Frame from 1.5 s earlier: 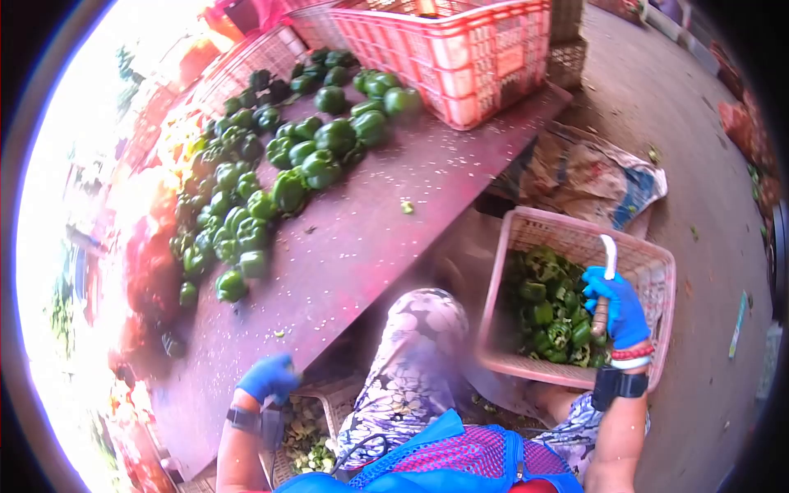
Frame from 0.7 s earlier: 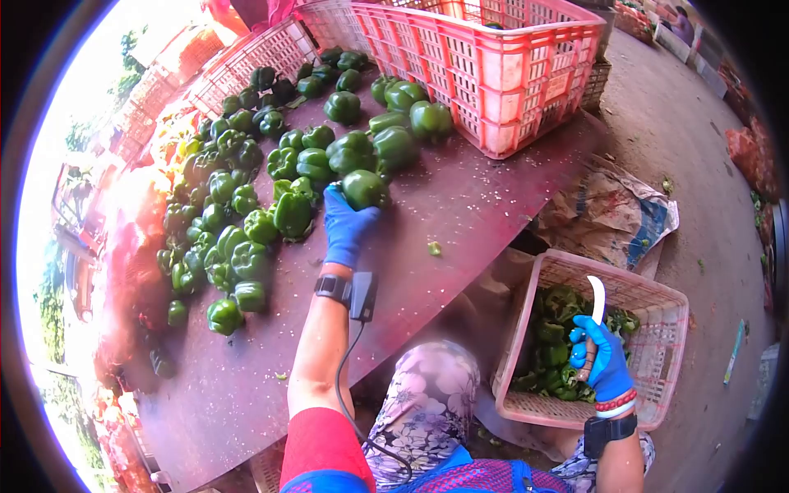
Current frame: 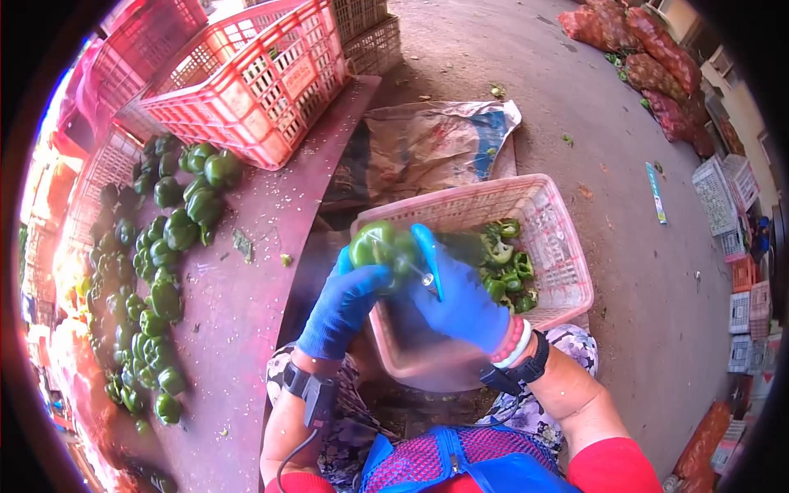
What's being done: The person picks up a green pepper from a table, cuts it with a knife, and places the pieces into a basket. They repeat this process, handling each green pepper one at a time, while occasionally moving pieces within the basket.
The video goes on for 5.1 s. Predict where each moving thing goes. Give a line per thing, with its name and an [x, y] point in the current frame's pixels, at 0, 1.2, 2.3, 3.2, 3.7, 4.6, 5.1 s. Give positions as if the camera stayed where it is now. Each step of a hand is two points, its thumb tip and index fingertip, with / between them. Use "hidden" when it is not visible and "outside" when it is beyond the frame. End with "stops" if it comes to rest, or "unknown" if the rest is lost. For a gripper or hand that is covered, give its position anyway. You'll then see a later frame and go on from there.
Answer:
curved knife with wooden handle: [427, 279] [451, 264] [503, 211] [441, 250] [425, 247] [506, 210] [527, 212]
round green pepper: [382, 250] [424, 246] [458, 230] hidden hidden hidden hidden
broken green pepper: [166, 298] [166, 298] [166, 298] [165, 300] [188, 303] [437, 256] [445, 270]
left hand: [383, 273]/[389, 235] [429, 276]/[423, 237] [450, 236]/[443, 212] [172, 338]/[156, 331] [184, 311]/[172, 308] [420, 238]/[418, 233] [438, 244]/[445, 238]
right hand: [415, 285]/[423, 227] [433, 279]/[436, 243] [477, 215]/[467, 225] [434, 251]/[429, 255] [418, 253]/[414, 253] [482, 220]/[468, 224] [512, 215]/[494, 223]

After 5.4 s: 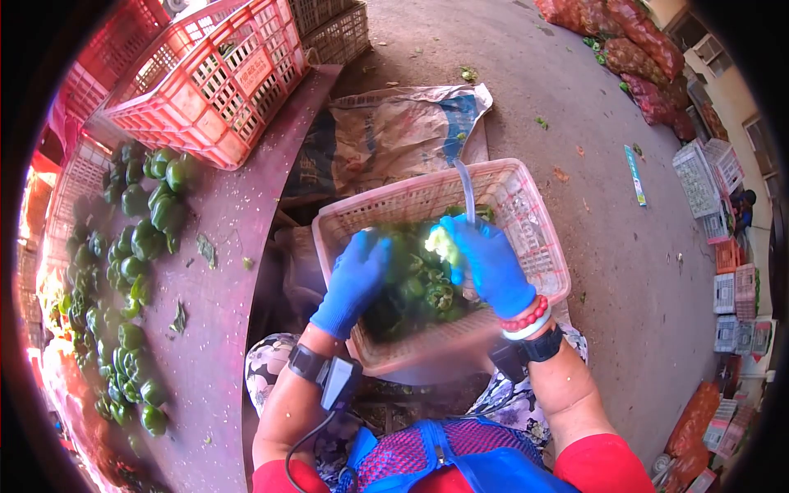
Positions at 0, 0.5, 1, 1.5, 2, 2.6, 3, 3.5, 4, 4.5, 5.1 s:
curved knife with wooden handle: [469, 207] [422, 231] [441, 218] hidden hidden hidden hidden [430, 255] [433, 255] [438, 255] [363, 274]
broken green pepper: [441, 243] [390, 254] [399, 250] [359, 234] [304, 232] [287, 235] [296, 238] [285, 240] hidden hidden hidden
bunch of light green pepper pieces: [138, 293] [138, 293] [138, 293] [138, 293] [138, 293] [138, 293] [138, 293] [138, 293] [138, 293] [146, 285] [152, 324]
left hand: [391, 246]/[382, 227] [394, 273]/[392, 246] [381, 272]/[375, 250] [368, 240]/[372, 233] [308, 233]/[316, 228] [290, 238]/[296, 234] [299, 240]/[306, 237] [290, 243]/[301, 239] [221, 459]/[210, 457] [143, 284]/[124, 280] [127, 324]/[139, 307]
right hand: [450, 220]/[446, 236] [401, 247]/[407, 254] [417, 236]/[417, 242] [419, 250]/[420, 252] [495, 256]/[484, 251] [430, 242]/[420, 237] [466, 251]/[454, 233] [440, 257]/[436, 253] [398, 320]/[385, 308] [436, 278]/[427, 266] [351, 299]/[348, 288]

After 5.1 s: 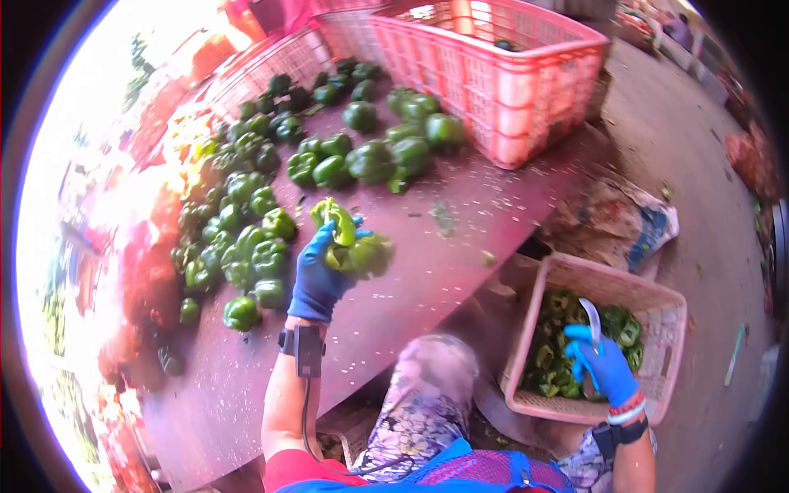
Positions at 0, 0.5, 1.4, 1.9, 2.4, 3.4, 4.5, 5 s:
curved knife with wooden handle: [594, 333] [637, 317] [683, 340] [680, 367] [691, 370] [645, 325] [633, 326] [646, 327]
bunch of light green pepper pieces: [350, 243] [587, 308] hidden hidden hidden hidden hidden hidden
left hand: [332, 225]/[356, 220] [587, 293]/[600, 293] [558, 322]/[551, 319] [555, 339]/[554, 329] [593, 335]/[592, 334] [365, 223]/[333, 217] [422, 255]/[410, 230] [304, 442]/[287, 430]
right hand: [578, 347]/[570, 335] [617, 334]/[609, 320] [673, 338]/[663, 334] [669, 367]/[665, 361] [682, 369]/[678, 360] [648, 319]/[634, 315] [629, 315]/[617, 329] [645, 332]/[630, 330]

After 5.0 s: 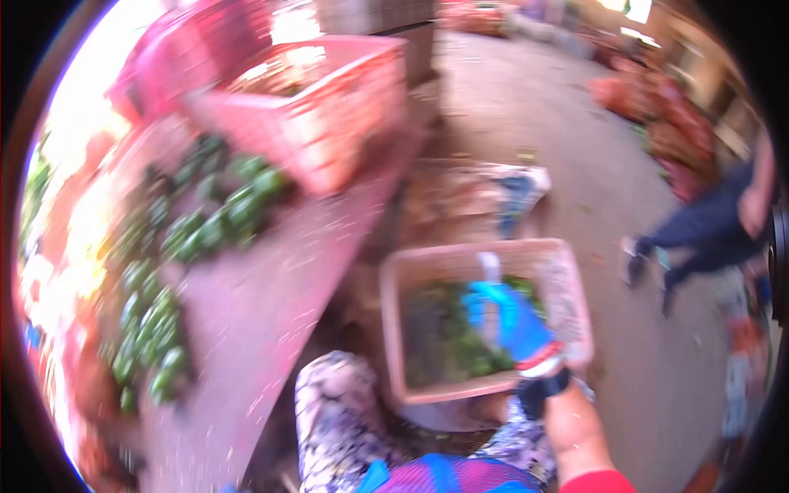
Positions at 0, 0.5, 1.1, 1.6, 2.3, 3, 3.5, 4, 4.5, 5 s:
curved knife with wooden handle: [491, 281] [484, 284] [479, 283] [497, 273] [463, 270] [463, 294] [472, 285] [481, 276] [525, 262] [482, 268]
large green pepper: [247, 210] [247, 210] [247, 210] [252, 205] [434, 286] [434, 271] [432, 273] [445, 294] [472, 288] [461, 286]
left hand: [250, 488]/[233, 482] [252, 234]/[238, 226] [301, 262]/[319, 254] [263, 211]/[245, 195] [436, 320]/[425, 245] [437, 289]/[430, 261] [435, 290]/[418, 260] [442, 314]/[441, 282] [433, 289]/[447, 265] [466, 314]/[467, 282]
right hand: [490, 286]/[475, 290] [482, 281]/[476, 282] [476, 280]/[471, 280] [494, 268]/[487, 269] [449, 285]/[437, 271] [458, 301]/[470, 252] [444, 308]/[461, 263] [456, 309]/[461, 256] [530, 276]/[487, 274] [474, 298]/[470, 285]

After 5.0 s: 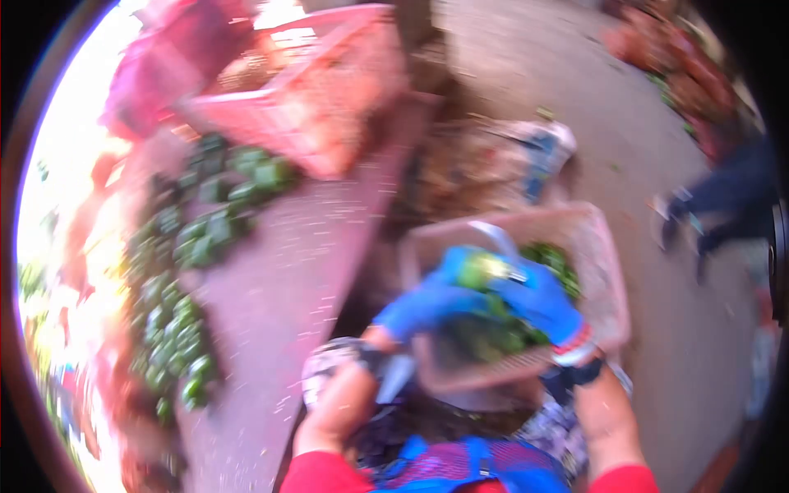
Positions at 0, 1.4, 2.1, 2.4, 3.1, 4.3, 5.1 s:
curved knife with wooden handle: [503, 250] [488, 262] [501, 249] [520, 241] [504, 262] [451, 282] [474, 304]
large green pepper: [481, 271] [479, 265] [483, 261] [457, 270] hidden hidden hidden
glossy green pepper: [195, 392] [195, 392] [195, 392] [195, 392] [193, 396] [397, 270] [379, 249]
left hand: [487, 305]/[488, 266] [479, 275]/[482, 250] [479, 269]/[474, 252] [460, 276]/[454, 265] [211, 409]/[203, 406] [406, 295]/[402, 258] [380, 264]/[380, 241]
right hand: [495, 286]/[491, 269] [485, 278]/[481, 255] [486, 273]/[487, 262] [500, 259]/[494, 256] [489, 259]/[484, 258] [446, 294]/[450, 251] [456, 309]/[465, 270]

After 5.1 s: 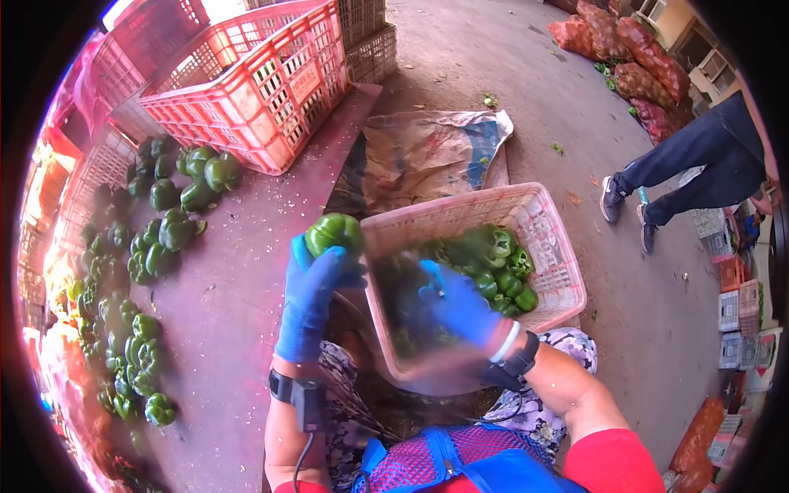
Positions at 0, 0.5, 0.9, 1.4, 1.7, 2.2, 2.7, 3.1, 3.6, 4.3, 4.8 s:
curved knife with wooden handle: [434, 286] [475, 234] [507, 221] [473, 237] [454, 262] [462, 230] [447, 225] [452, 231] [459, 242] [433, 243] [448, 250]
glossy green pepper: [334, 237] [429, 270] [417, 240] [438, 237] [437, 259] [419, 289] [405, 290] [390, 293] [362, 239] [418, 280] [229, 371]
left hand: [338, 250]/[334, 228] [414, 294]/[426, 260] [406, 249]/[418, 220] [439, 257]/[432, 234] [446, 273]/[430, 239] [426, 284]/[421, 274] [407, 298]/[392, 296] [397, 273]/[403, 277] [376, 242]/[376, 239] [419, 297]/[405, 296] [228, 384]/[227, 381]
right hand: [417, 292]/[421, 252] [451, 267]/[428, 237] [503, 221]/[477, 237] [456, 250]/[445, 253] [447, 271]/[446, 253] [458, 258]/[445, 257] [449, 261]/[436, 249] [438, 260]/[425, 277] [434, 267]/[435, 249] [420, 261]/[417, 276] [452, 279]/[455, 262]

